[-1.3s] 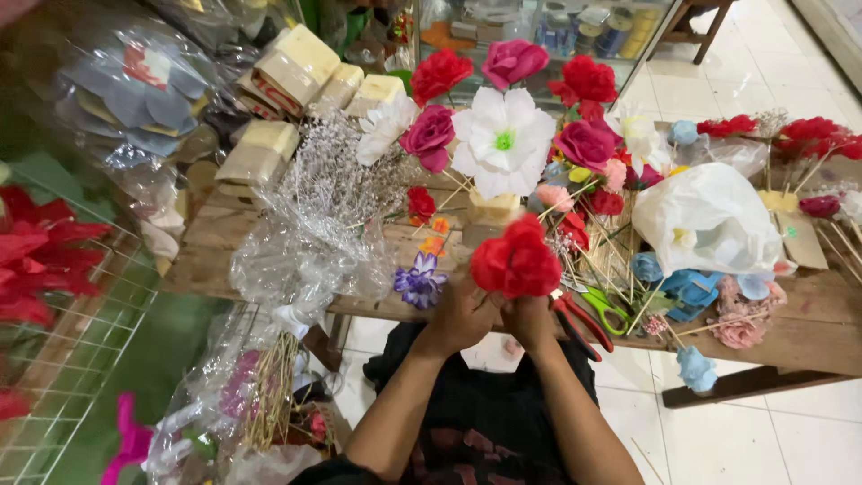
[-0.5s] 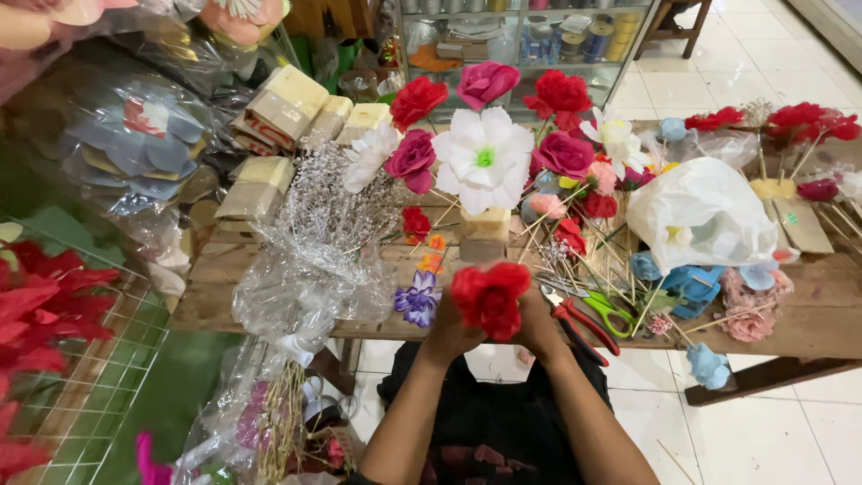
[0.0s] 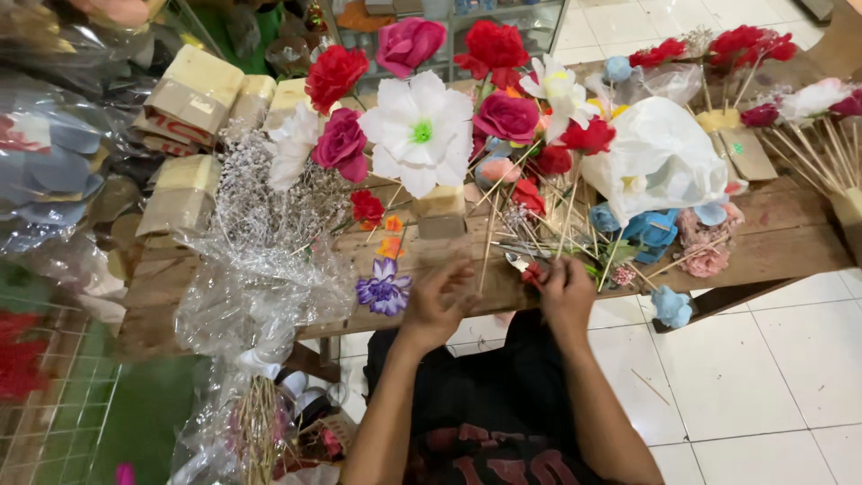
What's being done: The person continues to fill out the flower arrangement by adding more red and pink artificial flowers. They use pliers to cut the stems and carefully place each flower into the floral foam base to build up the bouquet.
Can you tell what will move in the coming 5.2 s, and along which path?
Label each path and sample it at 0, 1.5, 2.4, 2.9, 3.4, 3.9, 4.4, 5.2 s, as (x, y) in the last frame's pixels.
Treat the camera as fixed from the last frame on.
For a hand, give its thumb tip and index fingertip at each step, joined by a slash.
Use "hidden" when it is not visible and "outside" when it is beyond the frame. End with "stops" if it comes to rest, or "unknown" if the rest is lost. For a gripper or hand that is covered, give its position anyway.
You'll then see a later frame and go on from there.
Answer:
red artificial lily: hidden hidden (576, 205) (464, 251) (448, 235) (455, 280) (420, 268) (419, 272)
red-handled pliers: (535, 273) (554, 291) (554, 291) (554, 291) (554, 291) (554, 291) (533, 276) (532, 293)
white plastic bag: (655, 159) (675, 153) (662, 163) stops
left hand: (484, 305)/(470, 270) (452, 274)/(454, 271) (455, 275)/(458, 269) (465, 273)/(461, 271) (448, 254)/(450, 249) (449, 304)/(449, 297) (425, 292)/(424, 291) (420, 302)/(379, 278)
right hand: (560, 268)/(552, 272) (579, 157)/(586, 156) (662, 199)/(605, 181) (552, 248)/(495, 217) (533, 226)/(482, 201) (502, 266)/(473, 250) (557, 264)/(556, 256) (594, 273)/(605, 277)

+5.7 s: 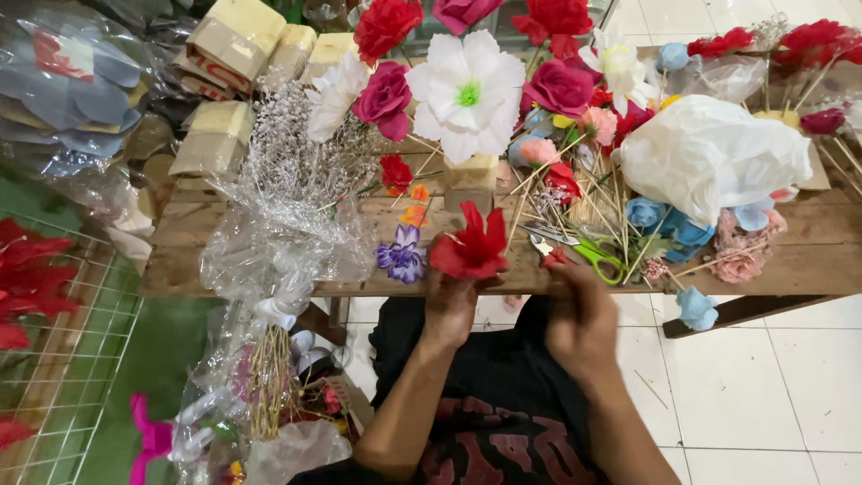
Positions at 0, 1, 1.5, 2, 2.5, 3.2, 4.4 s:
red artificial lily: (470, 248) (534, 284) (506, 276) (477, 253) (494, 257) (589, 193) (597, 157)
red artificial carnation: (395, 172) (395, 172) (395, 172) (395, 172) (395, 172) (395, 172) (255, 144)
left hand: (478, 273)/(460, 238) (552, 356)/(503, 306) (512, 299)/(497, 287) (494, 278)/(486, 265) (498, 285)/(486, 285) (425, 219)/(425, 207) (292, 221)/(292, 211)
right hand: (561, 289)/(556, 272) (518, 292)/(519, 284) (523, 294)/(517, 286) (494, 305)/(482, 289) (516, 302)/(499, 311) (590, 226)/(587, 236) (504, 242)/(500, 240)

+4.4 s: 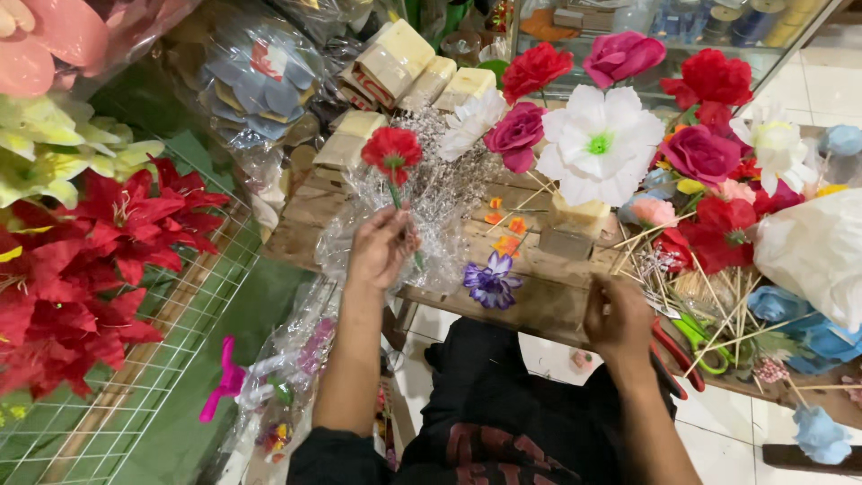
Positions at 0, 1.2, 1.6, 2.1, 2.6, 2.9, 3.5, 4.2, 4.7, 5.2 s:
red artificial carnation: (392, 151) (820, 359) (715, 335) (594, 292) (591, 284) (575, 272) (589, 276) (619, 280) (692, 256) (687, 261)
wooden skewer: hidden hidden hidden hidden hidden hidden hidden (699, 332) (634, 388) (608, 377)
short green stem piece: (414, 249) (526, 248) (517, 241) stops
left hand: (404, 222)/(405, 213) (519, 269)/(518, 260) (532, 274)/(533, 264) (558, 338)/(562, 337) (562, 301)/(568, 308) (567, 296)/(567, 303) (569, 301)/(569, 301) (570, 307)/(572, 302) (634, 330)/(640, 334) (631, 339)/(632, 342)
right hand: (597, 291)/(593, 288) (741, 345)/(741, 339) (654, 333)/(651, 332) (629, 341)/(632, 334) (708, 305)/(708, 309) (688, 297)/(695, 299) (702, 289)/(720, 284) (690, 377)/(707, 371) (600, 477)/(594, 468) (558, 471)/(576, 436)

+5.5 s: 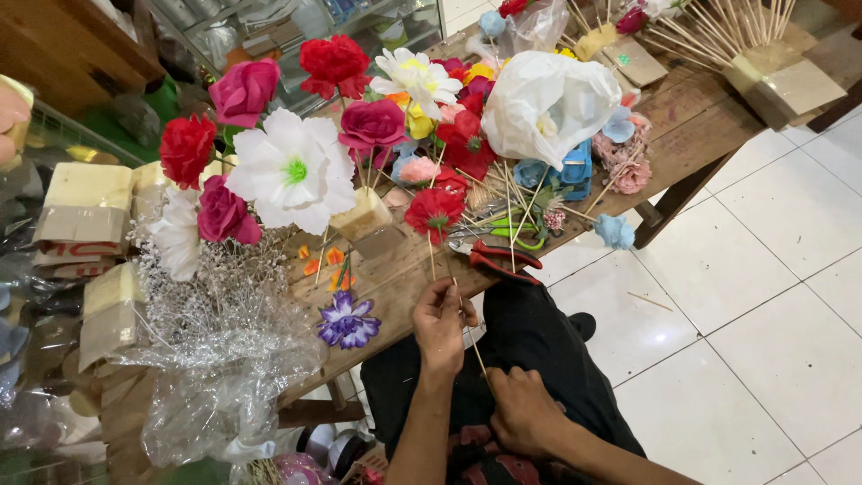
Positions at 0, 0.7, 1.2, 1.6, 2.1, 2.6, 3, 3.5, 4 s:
red artificial carnation: (434, 213) (460, 213) (484, 220) (475, 214) (460, 219) (472, 225) (524, 230) (522, 218) (497, 228)
wooden skewer: (470, 331) (452, 294) (467, 292) (458, 375) (469, 361) (465, 368) (478, 306) (476, 344) (484, 319)
left hand: (455, 296)/(456, 292) (448, 319)/(451, 315) (463, 313)/(468, 309) (464, 310)/(472, 304) (472, 303)/(478, 299) (476, 308)/(484, 309) (481, 311)/(484, 308) (478, 322)/(477, 353) (476, 326)/(476, 357)
right hand: (501, 420)/(486, 388) (569, 155)/(569, 163) (567, 184)/(579, 194) (586, 193)/(585, 199) (487, 296)/(492, 303) (469, 304)/(470, 292) (479, 288)/(495, 297) (480, 308)/(478, 316) (491, 304)/(475, 299)

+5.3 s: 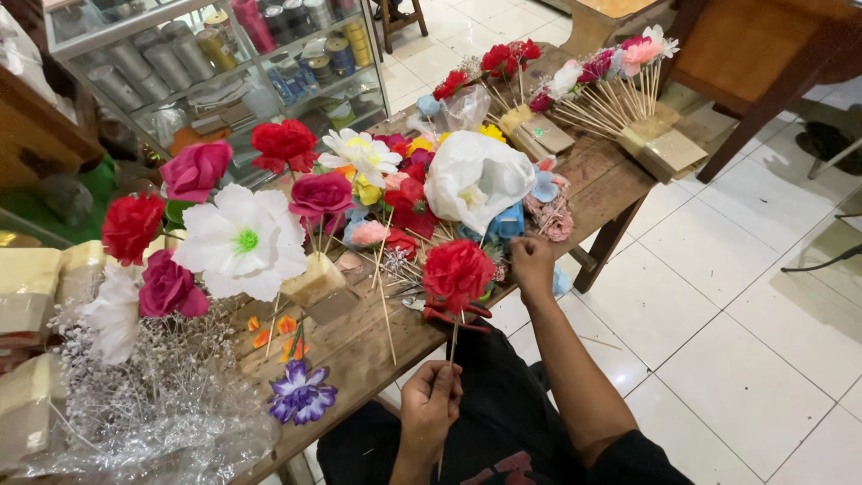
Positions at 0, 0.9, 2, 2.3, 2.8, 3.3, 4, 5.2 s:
red artificial carnation: (458, 273) (427, 249) (460, 242) (463, 240) (396, 326) outside (406, 444) (426, 433)
red-handled pliers: (450, 315) (450, 315) (450, 315) (450, 315) (450, 315) (428, 302) (419, 358) (417, 352)
wooden skewer: (448, 391) (444, 386) (444, 339) (439, 349) (418, 408) (340, 382) (380, 344) (397, 338)
left hand: (451, 372)/(463, 380) (444, 368)/(449, 346) (438, 368)/(443, 372) (433, 374)/(445, 387) (405, 376)/(400, 378) (303, 419)/(306, 417) (389, 372)/(387, 378) (407, 369)/(411, 377)
right hand: (515, 243)/(514, 262) (445, 356)/(459, 364) (443, 359)/(441, 359) (439, 368)/(443, 367) (425, 392)/(427, 378) (442, 317)/(456, 305) (436, 388)/(430, 373) (424, 376)/(427, 370)

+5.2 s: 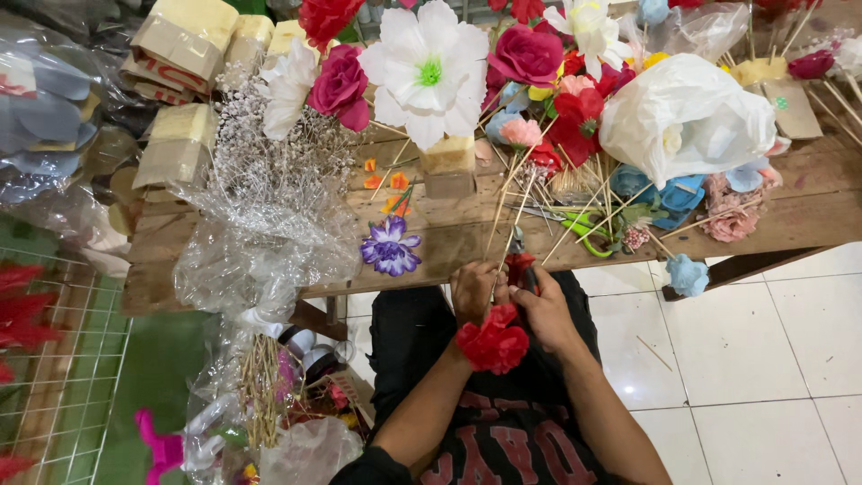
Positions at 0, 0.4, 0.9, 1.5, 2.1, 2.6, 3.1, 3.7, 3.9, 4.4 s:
red artificial carnation: (493, 341) (482, 333) (483, 294) (500, 206) (530, 218) (533, 243) (519, 228) (543, 151) (507, 123) (479, 115)
red-handled pliers: (521, 268) (513, 269) (560, 220) (568, 257) stops
wooden skewer: (509, 245) (491, 266) (471, 250) (490, 250) (492, 267) (494, 273) (487, 263) hidden hidden hidden
left hand: (504, 279)/(503, 287) (494, 278)/(494, 288) (491, 290)/(480, 277) (485, 277)/(479, 270) (503, 278)/(506, 276) (502, 281)/(508, 286) (495, 265)/(502, 264) (452, 188)/(403, 160) (453, 169)/(406, 127) (437, 163)/(430, 132)
right hand: (507, 291)/(512, 289) (503, 299)/(507, 295) (551, 262)/(574, 241) (507, 271)/(504, 268) (491, 271)/(494, 257) (525, 261)/(529, 264) (515, 257)/(525, 263) (482, 177)/(480, 186) (454, 151)/(463, 155) (450, 140)/(455, 115)

